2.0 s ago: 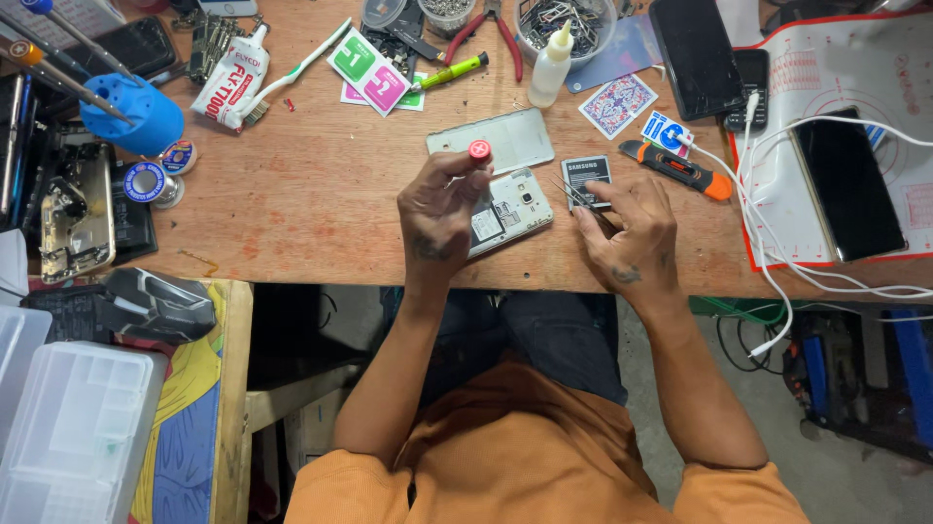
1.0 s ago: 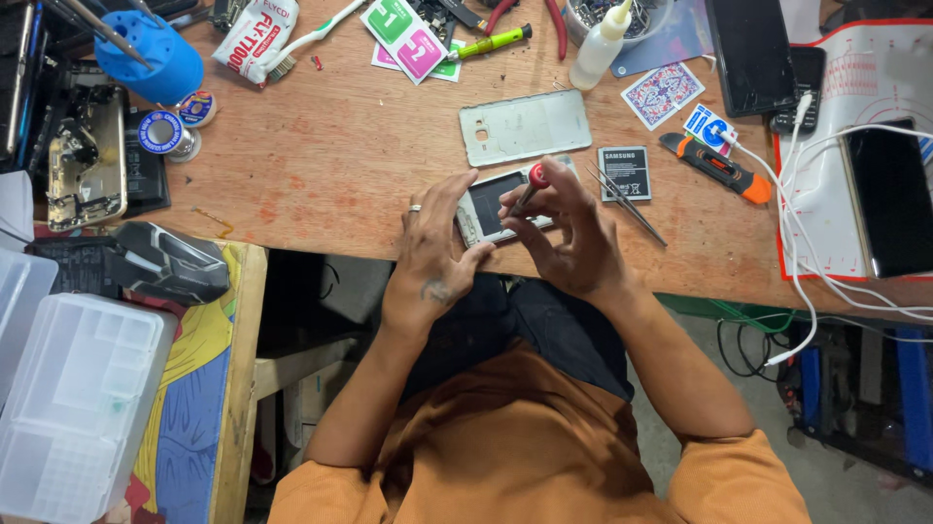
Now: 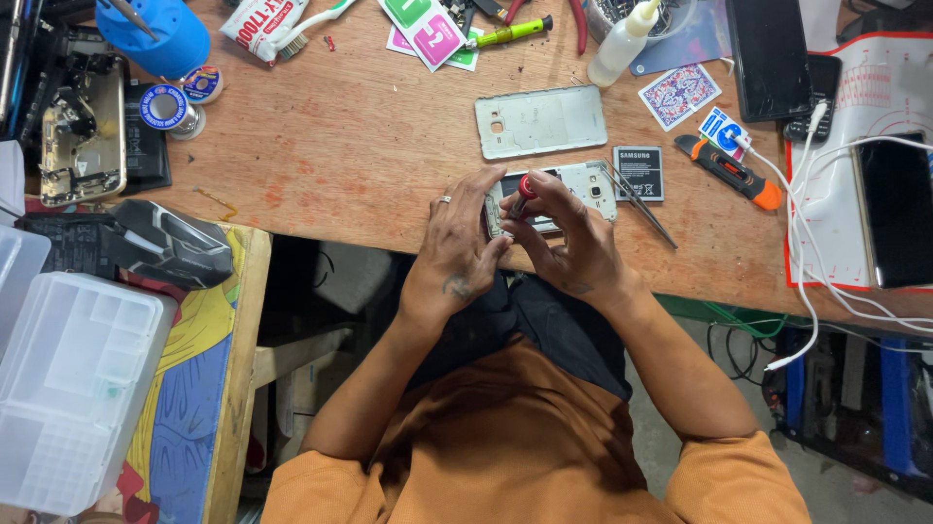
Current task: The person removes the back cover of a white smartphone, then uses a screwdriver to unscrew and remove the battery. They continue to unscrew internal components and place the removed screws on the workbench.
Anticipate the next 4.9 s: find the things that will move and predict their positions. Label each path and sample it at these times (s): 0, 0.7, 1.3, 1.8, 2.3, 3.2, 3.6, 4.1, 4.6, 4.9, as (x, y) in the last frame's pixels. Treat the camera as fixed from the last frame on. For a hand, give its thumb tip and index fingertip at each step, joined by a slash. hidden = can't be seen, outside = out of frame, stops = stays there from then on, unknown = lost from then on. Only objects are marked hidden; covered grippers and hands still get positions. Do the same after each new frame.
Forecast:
left hand: (510, 243)/(498, 165) (510, 243)/(500, 168) (511, 243)/(501, 171) (512, 241)/(502, 171) (510, 242)/(503, 173) (513, 242)/(505, 177) (510, 244)/(505, 179) (511, 240)/(500, 202) (510, 238)/(505, 225) (509, 239)/(503, 228)
right hand: (506, 227)/(532, 174) (505, 228)/(519, 192) (507, 229)/(516, 193) (511, 229)/(524, 183) (510, 243)/(528, 185) (504, 227)/(522, 178) (507, 229)/(524, 182) (509, 235)/(531, 189) stops

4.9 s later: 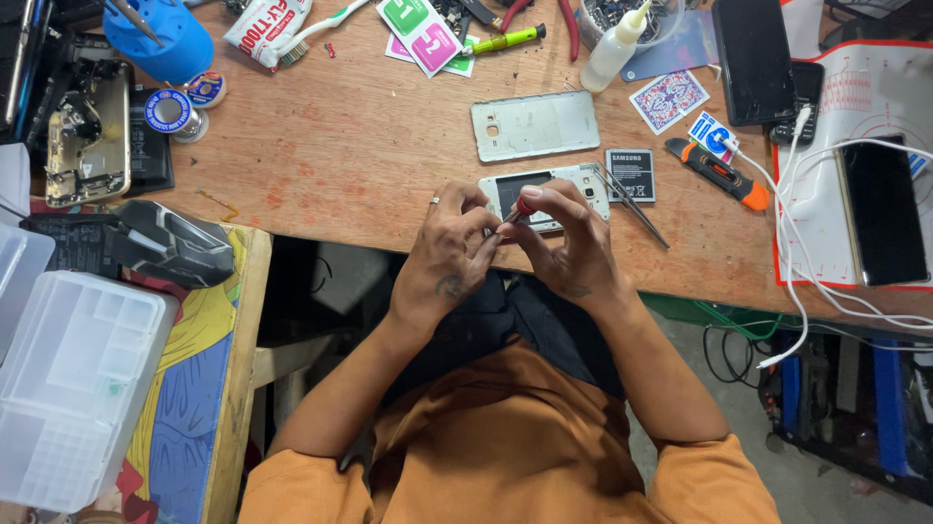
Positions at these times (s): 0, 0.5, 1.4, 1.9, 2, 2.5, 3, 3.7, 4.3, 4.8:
red-capped precision screwdriver: (515, 215) (508, 212) (537, 205) (594, 179) (590, 184) (575, 194) (563, 203) (562, 206) (591, 197) (604, 173)
left hand: (503, 239)/(496, 228) (500, 237)/(505, 215) (500, 226)/(497, 223) (497, 213)/(502, 211) (498, 226)/(505, 218) (506, 243)/(498, 238) (506, 244)/(499, 234) (496, 225)/(491, 224) outside (609, 228)/(636, 219)
right hand: (501, 228)/(527, 189) (503, 229)/(522, 190) (523, 223)/(562, 181) (580, 193)/(651, 144) (574, 197)/(641, 154) (559, 208)/(618, 160) (550, 214)/(602, 171) (548, 218)/(597, 175) (565, 214)/(619, 174) (587, 190)/(626, 156)

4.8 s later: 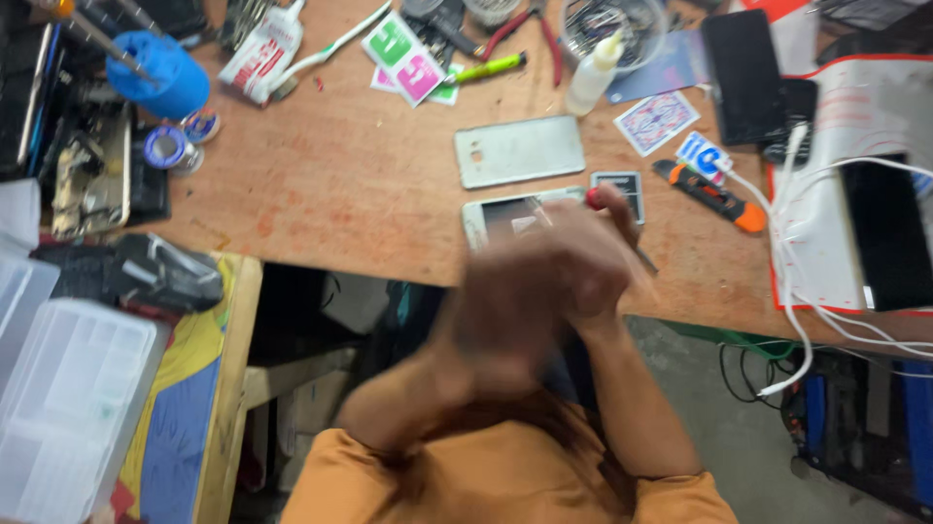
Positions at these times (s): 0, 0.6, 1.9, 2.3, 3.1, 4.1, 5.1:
red-capped precision screwdriver: (583, 201) (554, 210) (481, 207) (474, 207) (483, 211) (481, 213) (489, 208)
left hand: (554, 263)/(581, 254) (485, 437)/(514, 421) (447, 225)/(461, 199) (446, 226)/(462, 201) (482, 265)/(464, 196) (484, 266)/(464, 213) (480, 265)/(463, 216)
right hand: (565, 218)/(605, 184) (538, 224)/(597, 189) (476, 225)/(492, 183) (464, 227)/(477, 188) (476, 229)/(495, 183) (476, 228)/(494, 191) (479, 225)/(506, 182)

